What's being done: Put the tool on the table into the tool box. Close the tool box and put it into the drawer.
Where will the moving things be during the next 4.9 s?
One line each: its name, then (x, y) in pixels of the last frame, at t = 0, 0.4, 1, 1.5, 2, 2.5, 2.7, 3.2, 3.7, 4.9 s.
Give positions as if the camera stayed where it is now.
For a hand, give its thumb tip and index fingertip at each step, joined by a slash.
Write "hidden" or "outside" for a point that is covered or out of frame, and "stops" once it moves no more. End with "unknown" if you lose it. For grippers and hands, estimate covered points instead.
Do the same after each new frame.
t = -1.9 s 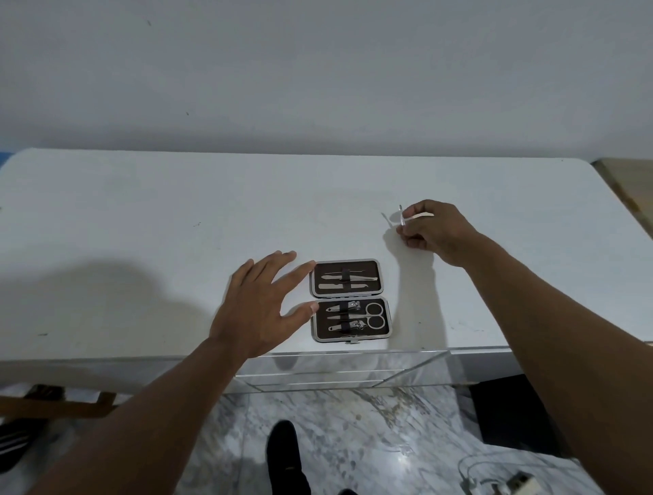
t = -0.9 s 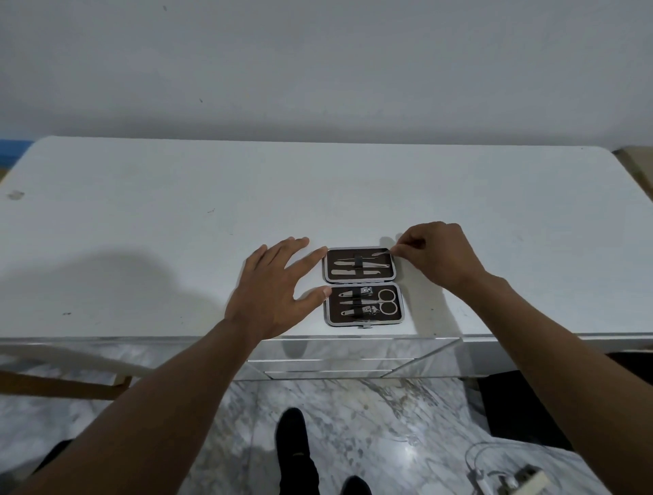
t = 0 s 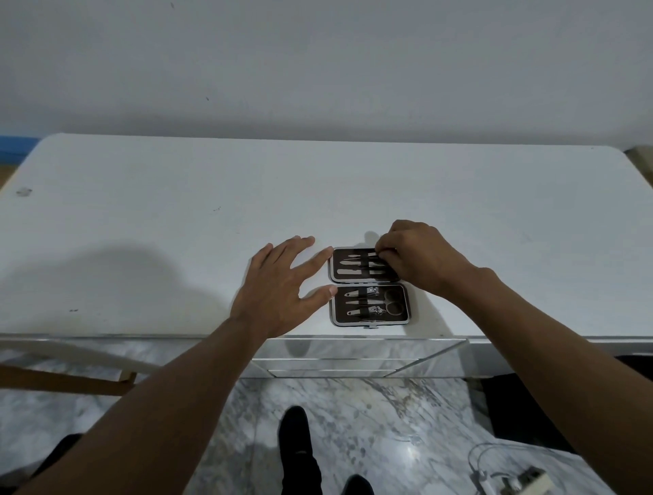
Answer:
thin metal manicure tool: (367, 255) (359, 255) (356, 255) (357, 254) (358, 254) (358, 254) (358, 254) (352, 245) (350, 239) hidden
brown checkered manicure case: (368, 285) (368, 285) (368, 285) (368, 285) (368, 285) (366, 283) (361, 281) (356, 274) (357, 271) (357, 290)
left hand: (330, 283)/(327, 247) (329, 283)/(326, 246) (329, 283)/(326, 246) (330, 282)/(326, 247) (330, 284)/(324, 250) (334, 276)/(327, 247) (327, 275)/(326, 259) (317, 277)/(318, 279) (322, 280)/(321, 246) (327, 304)/(320, 279)
right hand: (387, 249)/(379, 255) (381, 249)/(373, 253) (381, 248)/(373, 254) (388, 249)/(376, 250) (404, 274)/(400, 266) (416, 297)/(409, 298) (409, 295)/(399, 297) (398, 292)/(391, 282) (392, 288)/(383, 263) (389, 303)/(391, 285)

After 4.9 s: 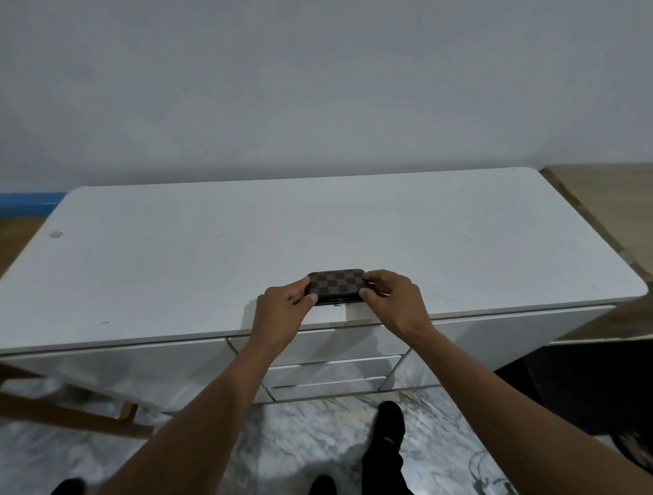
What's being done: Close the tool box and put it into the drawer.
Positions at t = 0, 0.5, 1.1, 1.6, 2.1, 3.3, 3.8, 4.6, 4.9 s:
white drawer: (321, 345) (321, 345) (321, 345) (321, 345) (329, 346) (346, 484) outside (329, 479) (329, 479)
left hand: (313, 298)/(307, 280) (316, 299)/(312, 286) (317, 302)/(311, 281) (320, 364)/(316, 347) (307, 361)/(286, 338) outside/(290, 458) outside/(288, 450) (296, 300)/(288, 274) (294, 303)/(285, 284)
right hand: (361, 291)/(362, 279) (362, 293)/(360, 290) (362, 297)/(361, 281) (361, 361)/(365, 340) (346, 356)/(360, 321) outside/(384, 448) (363, 488)/(383, 472) (333, 302)/(337, 273) (327, 304)/(332, 274)

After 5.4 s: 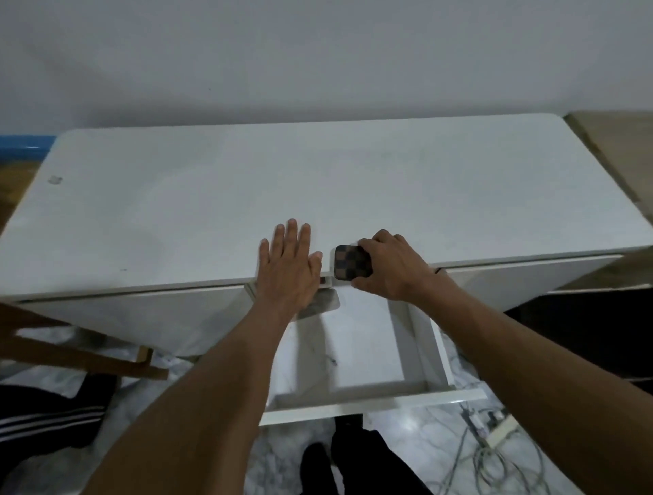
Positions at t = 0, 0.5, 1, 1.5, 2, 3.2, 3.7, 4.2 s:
brown checkered manicure case: (363, 262) (357, 316) (347, 324) (348, 321) (350, 325) (364, 357) (364, 357) hidden
white drawer: (362, 407) (362, 407) (362, 407) (362, 407) (362, 407) (365, 422) (351, 336) (346, 294)
left hand: (314, 252)/(303, 224) (314, 260)/(301, 233) (312, 262)/(300, 235) (311, 263)/(300, 237) (314, 266)/(301, 239) (340, 452)/(313, 404) (325, 356)/(308, 315) (323, 324)/(303, 288)
right hand: (354, 281)/(362, 253) (350, 335)/(359, 306) (348, 336)/(349, 314) (348, 337)/(347, 308) (353, 331)/(362, 306) (398, 442)/(409, 386) (382, 354)/(394, 307) (372, 315)/(385, 268)

